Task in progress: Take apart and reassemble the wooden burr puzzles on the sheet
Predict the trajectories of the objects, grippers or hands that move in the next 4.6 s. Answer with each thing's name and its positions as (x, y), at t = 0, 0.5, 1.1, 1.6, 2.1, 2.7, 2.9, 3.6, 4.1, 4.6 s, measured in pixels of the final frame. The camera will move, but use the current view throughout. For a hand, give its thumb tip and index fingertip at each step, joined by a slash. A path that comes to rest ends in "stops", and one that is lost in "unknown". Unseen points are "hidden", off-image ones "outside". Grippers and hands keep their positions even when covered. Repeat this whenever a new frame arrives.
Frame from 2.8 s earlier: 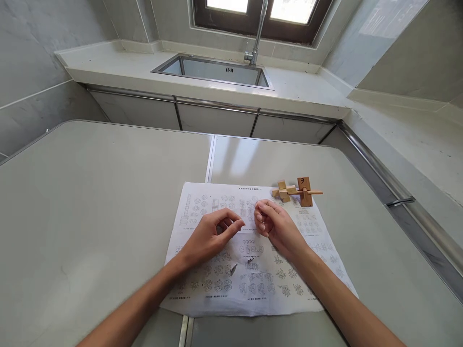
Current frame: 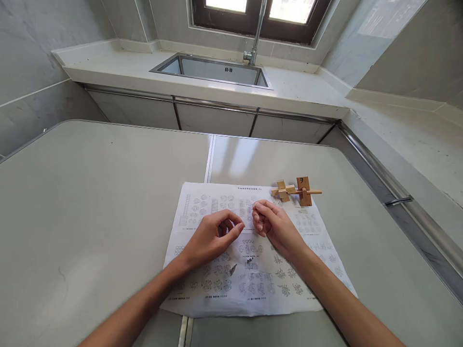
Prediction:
brown flat-slat wooden burr puzzle: (304, 192) (304, 192) (304, 192) (304, 192) (304, 192) (304, 192) (301, 185) (297, 186) (306, 184) (277, 198)
left hand: (247, 225)/(243, 231) (246, 226)/(243, 231) (245, 226)/(243, 232) (237, 219)/(237, 224) (238, 218)/(233, 226) (237, 220)/(230, 227) (236, 223)/(230, 230) stops
right hand: (255, 203)/(256, 212) (255, 203)/(256, 212) (255, 202)/(256, 212) (257, 197)/(255, 209) (258, 195)/(255, 207) (287, 186)/(280, 200) (303, 184)/(295, 197) (307, 184)/(303, 194) (313, 182)/(306, 192) (271, 207)/(268, 220)

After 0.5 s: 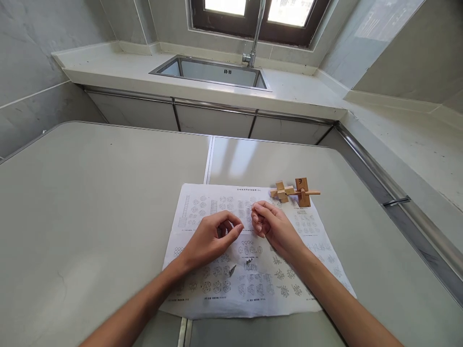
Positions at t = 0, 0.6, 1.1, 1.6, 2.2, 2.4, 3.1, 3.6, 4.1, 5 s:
brown flat-slat wooden burr puzzle: (302, 193) (302, 193) (302, 193) (302, 193) (302, 193) (300, 186) (296, 187) (305, 185) (276, 199) (231, 242)
left hand: (246, 227)/(242, 232) (245, 227)/(242, 233) (236, 220)/(237, 225) (238, 219)/(232, 228) (236, 221)/(230, 228) (236, 224)/(229, 231) (237, 222)/(230, 231) (238, 222)/(230, 231) (238, 225)/(232, 229) (247, 289)/(246, 220)
right hand: (254, 204)/(255, 213) (254, 203)/(255, 213) (256, 198)/(255, 210) (257, 196)/(254, 208) (286, 187)/(279, 201) (301, 185)/(294, 198) (306, 185)/(302, 195) (311, 183)/(305, 193) (270, 208)/(267, 221) (240, 246)/(247, 259)

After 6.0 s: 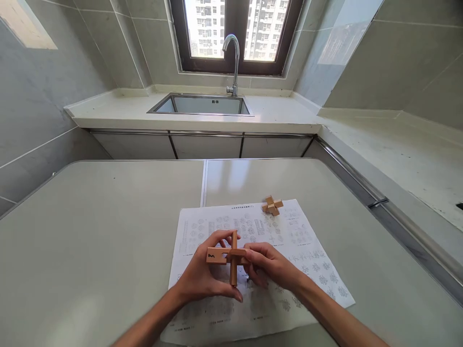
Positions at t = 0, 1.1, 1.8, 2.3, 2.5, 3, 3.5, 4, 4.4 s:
brown flat-slat wooden burr puzzle: (233, 256) (233, 239) (235, 237) (238, 237) (242, 229) (244, 227) (242, 235) stops
flat notched wooden slat: hidden hidden hidden hidden (242, 249) (217, 245) (196, 226) (197, 220) (198, 221)
left hand: (242, 306)/(237, 235) (233, 263)/(225, 245) (229, 248)/(229, 242) (230, 242)/(229, 245) (230, 245)/(230, 246) (212, 225)/(213, 226) (194, 215)/(194, 216) (191, 216)/(183, 224) (191, 218)/(184, 228)
right hand: (243, 251)/(249, 271) (243, 245)/(239, 261) (244, 243)/(242, 258) (246, 241)/(245, 252) (251, 233)/(250, 245) (252, 230)/(245, 237) (250, 234)/(239, 244) (249, 235)/(243, 248) (249, 236)/(242, 248)

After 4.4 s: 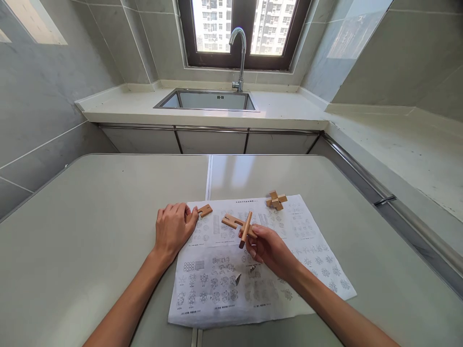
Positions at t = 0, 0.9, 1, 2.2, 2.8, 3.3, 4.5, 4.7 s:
brown flat-slat wooden burr puzzle: (245, 228) (243, 236) (242, 237) (247, 240) (247, 241) (249, 242) (254, 232) (247, 235)
flat notched wooden slat marked 3: hidden hidden hidden (234, 237) (234, 237) (235, 238) (219, 217) (221, 221)
left hand: (195, 209)/(189, 219) (205, 211)/(199, 210) (210, 214)/(206, 216) (226, 227)/(227, 233) (226, 227)/(228, 233) (226, 227)/(228, 233) (217, 215)/(213, 221) (219, 220)/(216, 224)
right hand: (252, 227)/(245, 239) (248, 233)/(244, 246) (248, 234)/(245, 247) (252, 236)/(243, 228) (251, 238)/(245, 230) (251, 240)/(249, 233) (254, 229)/(253, 213) (250, 233)/(247, 221)

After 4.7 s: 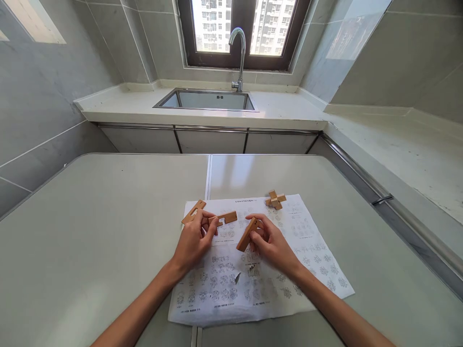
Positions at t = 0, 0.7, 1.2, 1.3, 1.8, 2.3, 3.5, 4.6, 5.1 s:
light wooden block burr puzzle: (275, 200) (275, 200) (275, 200) (275, 200) (275, 200) (275, 200) (277, 200) (243, 224) (232, 240)
brown flat-slat wooden burr puzzle: (247, 234) (246, 238) (243, 241) (244, 241) (239, 240) (224, 234) (210, 219) (202, 221) (202, 221)
flat notched wooden slat marked 3: (221, 220) (231, 231) (233, 233) (233, 233) (232, 233) (224, 223) (208, 209) (202, 211) (202, 211)
left hand: (219, 219)/(216, 223) (229, 235)/(225, 235) (229, 237)/(225, 239) (230, 238)/(225, 240) (238, 250)/(235, 237) (226, 234)/(227, 224) (216, 221)/(215, 207) (232, 238)/(233, 217) (236, 263)/(237, 222)
right hand: (249, 232)/(246, 220) (251, 233)/(245, 221) (248, 236)/(244, 223) (248, 237)/(244, 223) (244, 236)/(240, 224) (239, 245)/(230, 229) (264, 213)/(263, 209) (245, 245)/(243, 249) (240, 249)/(236, 248)

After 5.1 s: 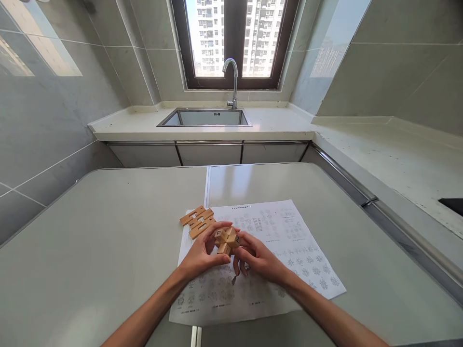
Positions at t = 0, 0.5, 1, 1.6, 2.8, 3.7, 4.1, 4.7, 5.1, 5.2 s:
light wooden block burr puzzle: (227, 241) (232, 246) (233, 242) (229, 237) (221, 229) (228, 240) stops
light notched wooden bar with marked end: hidden hidden hidden hidden hidden (228, 232) (244, 216) (243, 226) (241, 231) (240, 232)
left hand: (231, 260)/(232, 226) (241, 269)/(235, 230) (244, 261)/(235, 229) (238, 252)/(229, 225) (225, 234)/(223, 218) (236, 252)/(231, 223) (235, 247)/(224, 224) (234, 249)/(226, 226) stops
right hand: (235, 249)/(232, 250) (233, 249)/(235, 246) (235, 242)/(236, 239) (234, 244)/(232, 234) (242, 237)/(241, 232) (234, 247)/(235, 235) (246, 227)/(246, 221) (250, 232)/(246, 227) (248, 238)/(244, 233) (247, 240)/(243, 234)

